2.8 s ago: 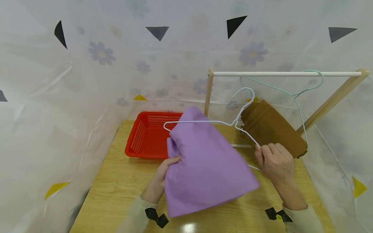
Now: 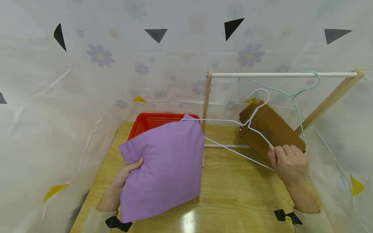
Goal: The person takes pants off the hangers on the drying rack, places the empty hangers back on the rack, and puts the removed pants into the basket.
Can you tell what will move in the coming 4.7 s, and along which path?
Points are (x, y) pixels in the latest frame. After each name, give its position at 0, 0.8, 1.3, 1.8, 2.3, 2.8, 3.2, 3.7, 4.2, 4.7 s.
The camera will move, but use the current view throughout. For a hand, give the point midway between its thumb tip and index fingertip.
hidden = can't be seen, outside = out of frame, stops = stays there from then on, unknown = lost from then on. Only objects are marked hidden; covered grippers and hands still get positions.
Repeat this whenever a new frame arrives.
folded purple pants: (164, 168) (143, 160) (145, 148) (149, 140) (154, 133) (157, 128) (159, 125) (161, 121) (163, 119) (164, 119)
left hand: (147, 158) (136, 147) (138, 135) (143, 128) (148, 123) (151, 118) (153, 116) (154, 113) (156, 112) (158, 114)
right hand: (279, 153) (282, 155) (280, 158) (280, 160) (280, 161) (279, 162) stops

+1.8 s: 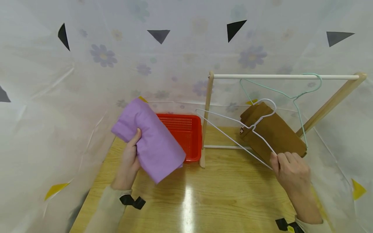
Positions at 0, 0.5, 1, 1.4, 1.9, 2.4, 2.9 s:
folded purple pants: (150, 140) (155, 133) (159, 128) (161, 125) (163, 122) (164, 119) (165, 119)
left hand: (145, 128) (150, 123) (152, 119) (154, 117) (156, 113) (157, 112) (159, 114)

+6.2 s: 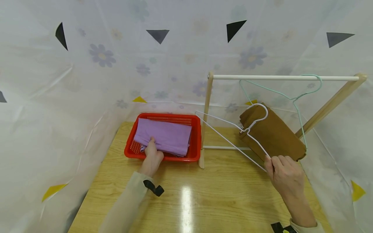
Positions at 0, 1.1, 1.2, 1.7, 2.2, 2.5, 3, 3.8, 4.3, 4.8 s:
left hand: (154, 138) (156, 149) (157, 150) (158, 141) (163, 130) (166, 132) (166, 140) (166, 151) (169, 151) (170, 151)

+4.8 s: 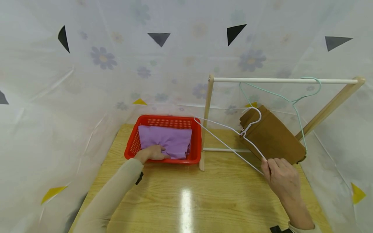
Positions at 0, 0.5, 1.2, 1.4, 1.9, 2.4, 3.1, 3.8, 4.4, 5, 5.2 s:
left hand: (170, 153) (174, 150) (183, 148) (185, 150) (187, 152) (187, 153) (187, 152) (176, 141) (171, 134) (172, 138) (172, 138)

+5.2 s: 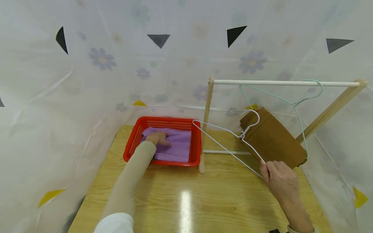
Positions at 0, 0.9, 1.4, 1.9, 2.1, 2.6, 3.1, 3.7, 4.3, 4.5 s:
white wire hanger: (240, 141) (240, 141) (240, 142) (240, 142) (240, 142) (241, 142) (244, 143) (249, 146) (257, 150) (260, 151)
left hand: (172, 140) (186, 138) (189, 142) (191, 144) (191, 144) (189, 140) (190, 137) (194, 134) (201, 133) (202, 134)
right hand: (270, 171) (270, 171) (270, 171) (270, 172) (271, 172) (272, 172) (276, 173) (284, 179) (294, 185) (297, 186)

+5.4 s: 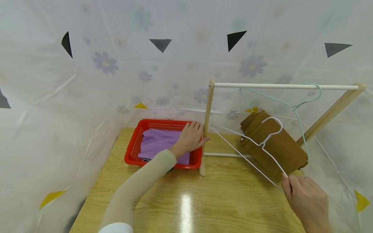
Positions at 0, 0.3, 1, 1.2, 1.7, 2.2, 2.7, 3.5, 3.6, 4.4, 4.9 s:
white wire hanger: (259, 150) (257, 148) (252, 141) (251, 140) (248, 135) (245, 128) (239, 122) (234, 113) (234, 113) (226, 116) (224, 117)
right hand: (293, 185) (291, 183) (284, 175) (283, 173) (281, 167) (277, 160) (270, 152) (262, 141) (262, 140) (252, 140) (249, 141)

